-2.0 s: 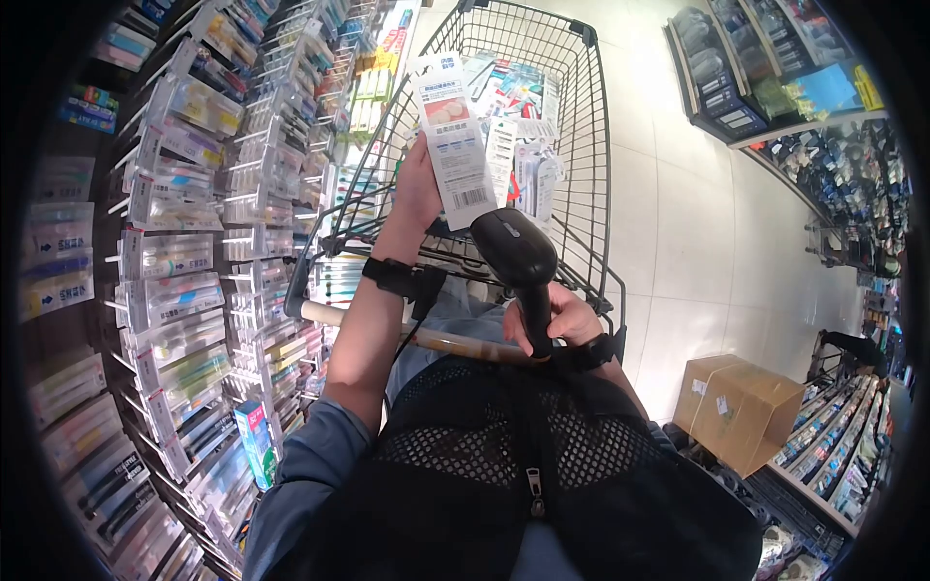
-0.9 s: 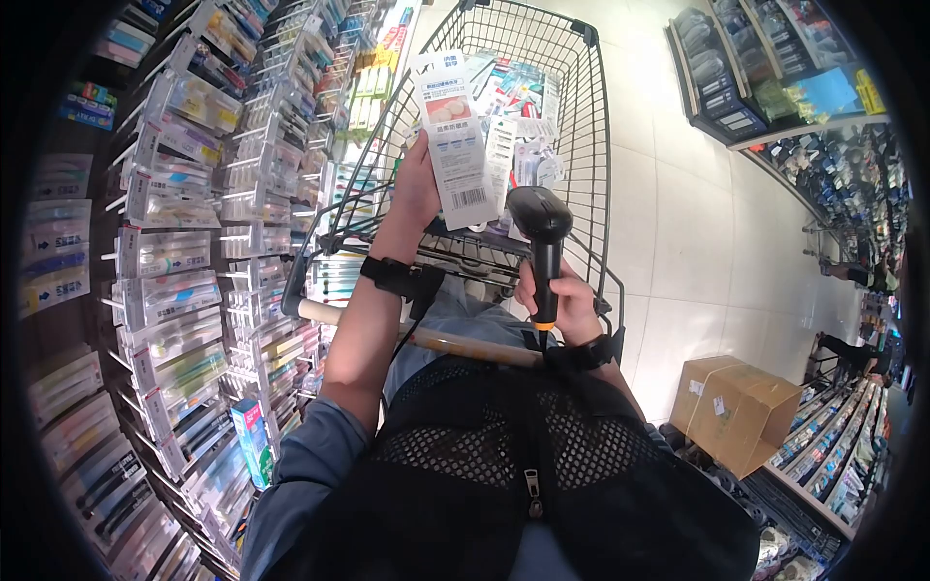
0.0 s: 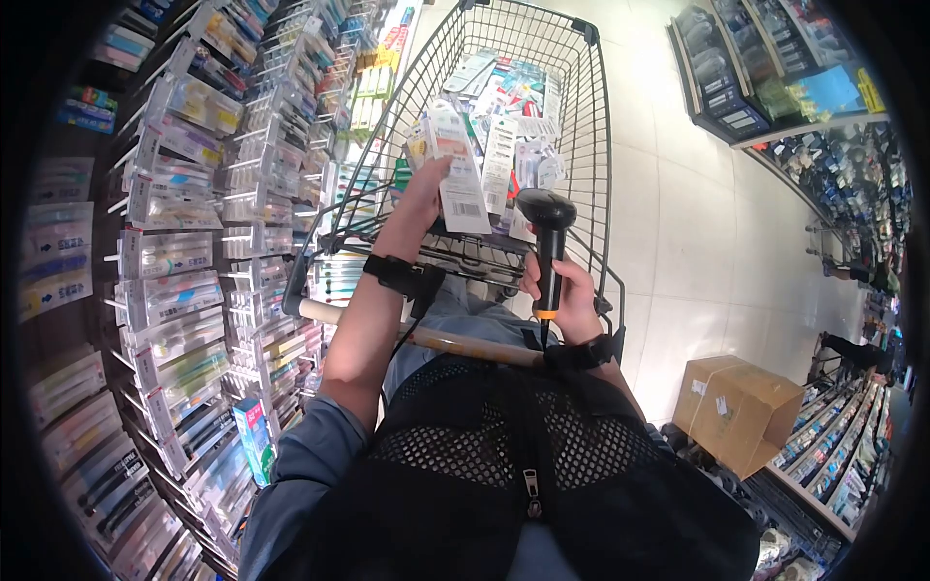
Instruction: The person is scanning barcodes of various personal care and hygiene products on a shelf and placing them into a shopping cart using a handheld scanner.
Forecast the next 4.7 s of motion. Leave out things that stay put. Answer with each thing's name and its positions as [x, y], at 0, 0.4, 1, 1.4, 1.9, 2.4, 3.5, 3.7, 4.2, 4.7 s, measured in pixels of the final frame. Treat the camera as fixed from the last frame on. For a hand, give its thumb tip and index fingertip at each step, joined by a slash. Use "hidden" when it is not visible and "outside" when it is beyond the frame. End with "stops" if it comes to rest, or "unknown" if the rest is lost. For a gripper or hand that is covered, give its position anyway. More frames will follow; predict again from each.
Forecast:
black handheld barcode scanner: [548, 244] [557, 249] [543, 213] [537, 139] [526, 58] [524, 4] outside outside outside outside
black wire shopping cart: [487, 174] [487, 174] [487, 174] [465, 60] [464, 26] outside stops
white toothbrush pack: [458, 171] [472, 141] outside stops
blue twin toothbrush pack: hidden hidden [130, 38] [130, 38] [130, 38] [130, 38] [150, 23] [146, 29] outside outside
left hand: [448, 157]/[464, 152] [482, 176]/[465, 143] [240, 149]/[250, 147] [341, 176]/[343, 156] [349, 94]/[354, 85] unknown
right hand: [558, 262]/[531, 230] [560, 262]/[535, 229] [552, 216]/[528, 197] [539, 144]/[524, 134] [534, 59]/[529, 72] [527, 1]/[524, 10] outside outside outside outside

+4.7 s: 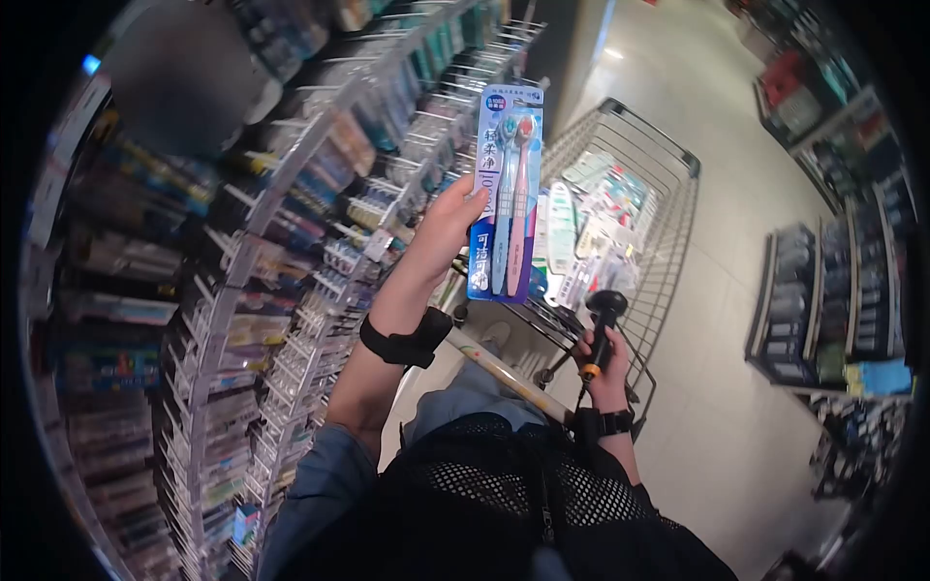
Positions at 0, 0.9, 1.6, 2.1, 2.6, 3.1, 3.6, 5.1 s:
blue twin toothbrush pack: [506, 193] [593, 235] [590, 235] [589, 241] [581, 231] [537, 226] [565, 247] [578, 246]
left hand: [486, 197]/[503, 189] [587, 230]/[599, 225] [582, 221]/[596, 219] [585, 224]/[597, 222] [579, 223]/[590, 217] [557, 191]/[575, 206] [586, 218]/[602, 235] [585, 219]/[610, 235]

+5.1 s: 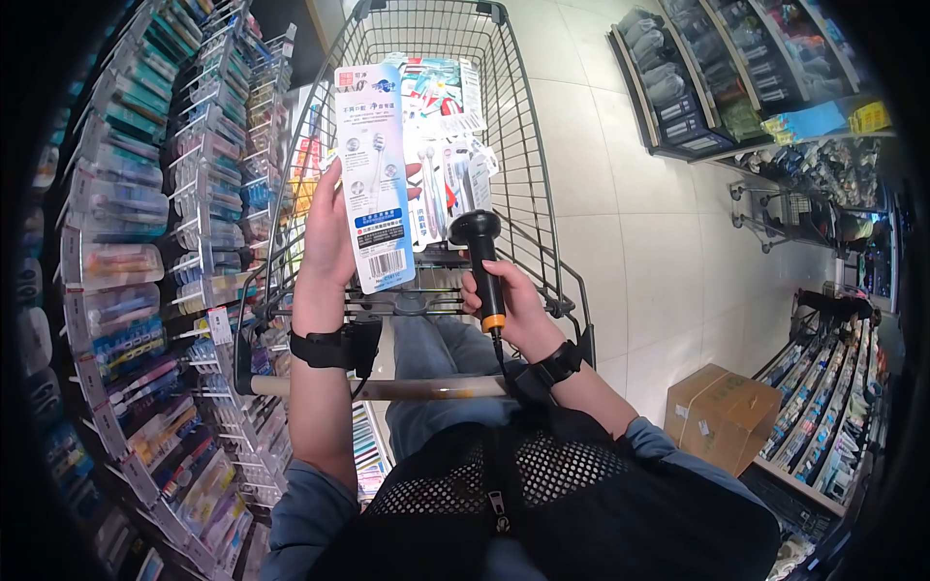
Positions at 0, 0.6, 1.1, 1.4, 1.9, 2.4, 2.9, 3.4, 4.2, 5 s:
black handheld barcode scanner: hidden [479, 252] [482, 256] [478, 261] [484, 264] [482, 271] [482, 276] [483, 268] [496, 264] [499, 265]
blue twin toothbrush pack: [373, 179] [380, 180] [421, 198] [431, 180] [416, 193] [415, 201] [416, 205] [415, 197] [412, 191] [414, 188]
left hand: [339, 162]/[390, 149] [347, 159]/[400, 154] [391, 166]/[444, 169] [406, 144]/[460, 156] [396, 161]/[443, 171] [391, 166]/[438, 173] [393, 175]/[438, 181] [385, 172]/[431, 176] [380, 171]/[424, 170] [383, 177]/[419, 172]

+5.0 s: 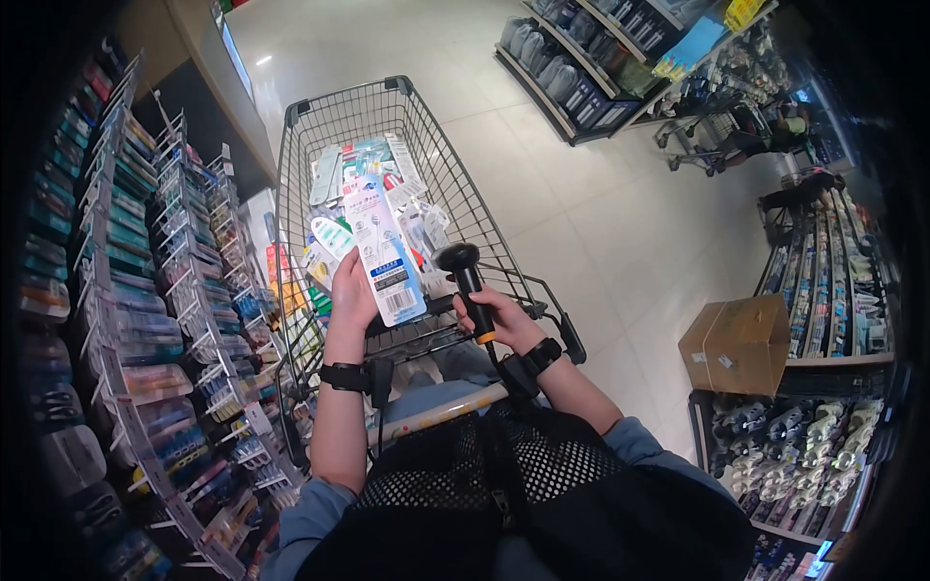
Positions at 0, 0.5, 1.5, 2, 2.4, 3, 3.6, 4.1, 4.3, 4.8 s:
black handheld barcode scanner: [466, 282] [466, 282] [468, 282] [469, 281] [479, 282] [448, 317] stops
blue twin toothbrush pack: [382, 250] [377, 245] [373, 244] [374, 242] [355, 238] [362, 230] stops
left hand: [356, 249]/[381, 236] [352, 244]/[380, 233] [348, 246]/[372, 232] [347, 246]/[370, 233] [336, 245]/[358, 228] [334, 240]/[360, 220] unknown
right hand: [472, 295]/[457, 286] [471, 295]/[453, 282] [470, 295]/[457, 281] [474, 294]/[453, 281] [494, 315]/[462, 289] [471, 353]/[439, 322] stops

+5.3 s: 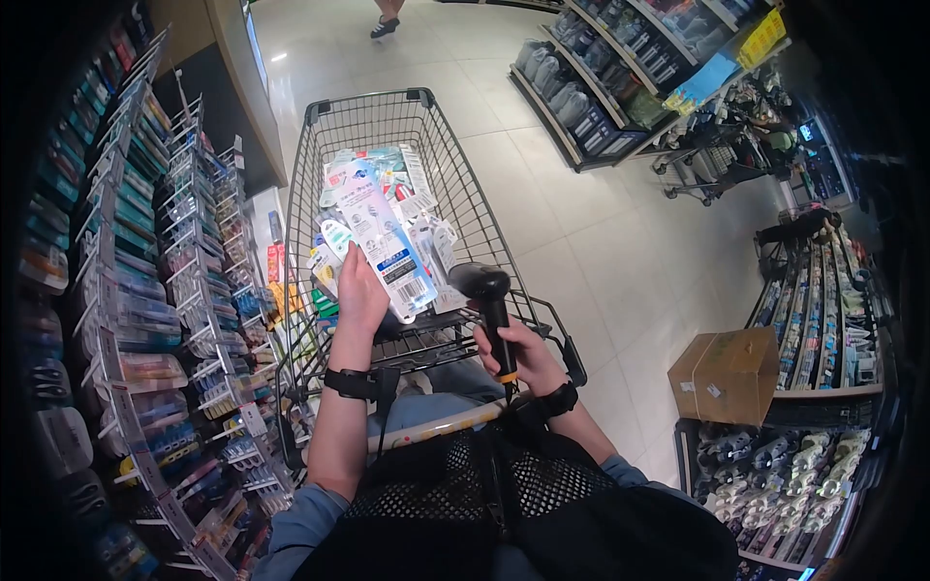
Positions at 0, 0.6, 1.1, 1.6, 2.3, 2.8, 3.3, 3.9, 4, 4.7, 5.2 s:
black handheld barcode scanner: [490, 311] [485, 302] [444, 296] [418, 238] [398, 145] [376, 117] [366, 111] [366, 102] stops
black wire shopping cart: [397, 257] [397, 257] [397, 257] [358, 213] [338, 154] [346, 152] stops
blue twin toothbrush pack: [382, 238] [376, 257] [341, 185] stops
teal twin toothbrush pack: hidden hidden hidden hidden [53, 201] [53, 201] [53, 201] [54, 177] [53, 175] [65, 182] [147, 125]
left hand: [353, 244]/[377, 228] [373, 259]/[366, 246] [322, 285]/[326, 271] [302, 338]/[293, 333] [294, 245]/[293, 260] [93, 131]/[76, 127] unknown
right hand: [502, 330]/[471, 308] [495, 310]/[468, 301] [457, 299]/[434, 302] [426, 234]/[403, 242] [406, 141]/[394, 150] [381, 113]/[376, 123] [372, 108]/[362, 118] [372, 99]/[363, 109] stops

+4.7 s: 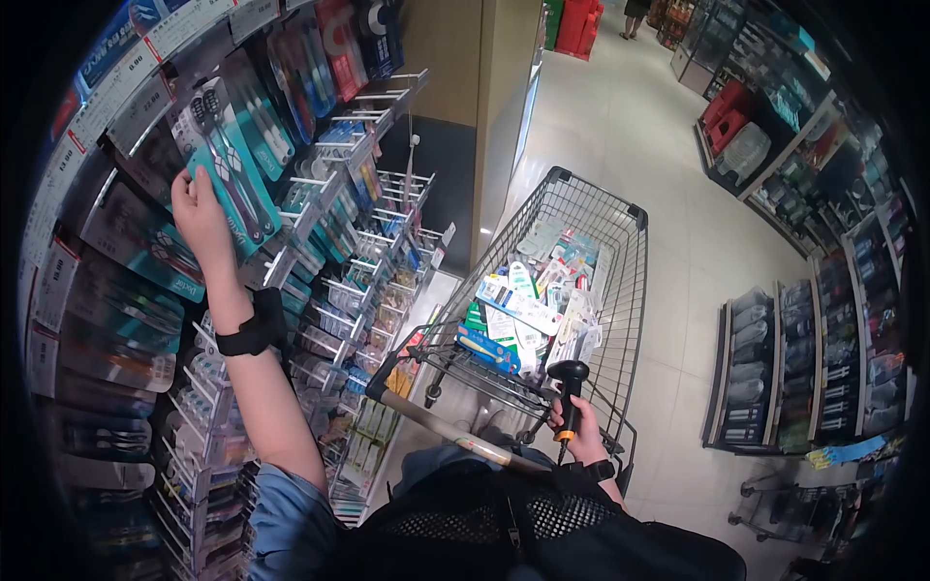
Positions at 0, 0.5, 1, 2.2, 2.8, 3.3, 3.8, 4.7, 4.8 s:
black handheld barcode scanner: [568, 391] [568, 392] [584, 389] [617, 397] [616, 392] [610, 390] [621, 392] stops
teal twin toothbrush pack: [227, 167] [338, 204] [545, 295] [534, 317] [555, 358] [565, 368] [562, 337] [556, 317] [556, 319]
left hand: [199, 170]/[201, 169] [321, 205]/[331, 200] [548, 291]/[550, 282] [547, 302]/[555, 319] [571, 353]/[577, 349] [573, 379]/[583, 351] [560, 340]/[587, 335] [554, 300]/[588, 328] [553, 301]/[585, 326]
right hand: [573, 396]/[557, 389] [572, 398]/[561, 400] [588, 398]/[573, 386] [615, 406]/[609, 392] [612, 402]/[610, 393] [601, 401]/[608, 374] [612, 405]/[614, 377] unknown

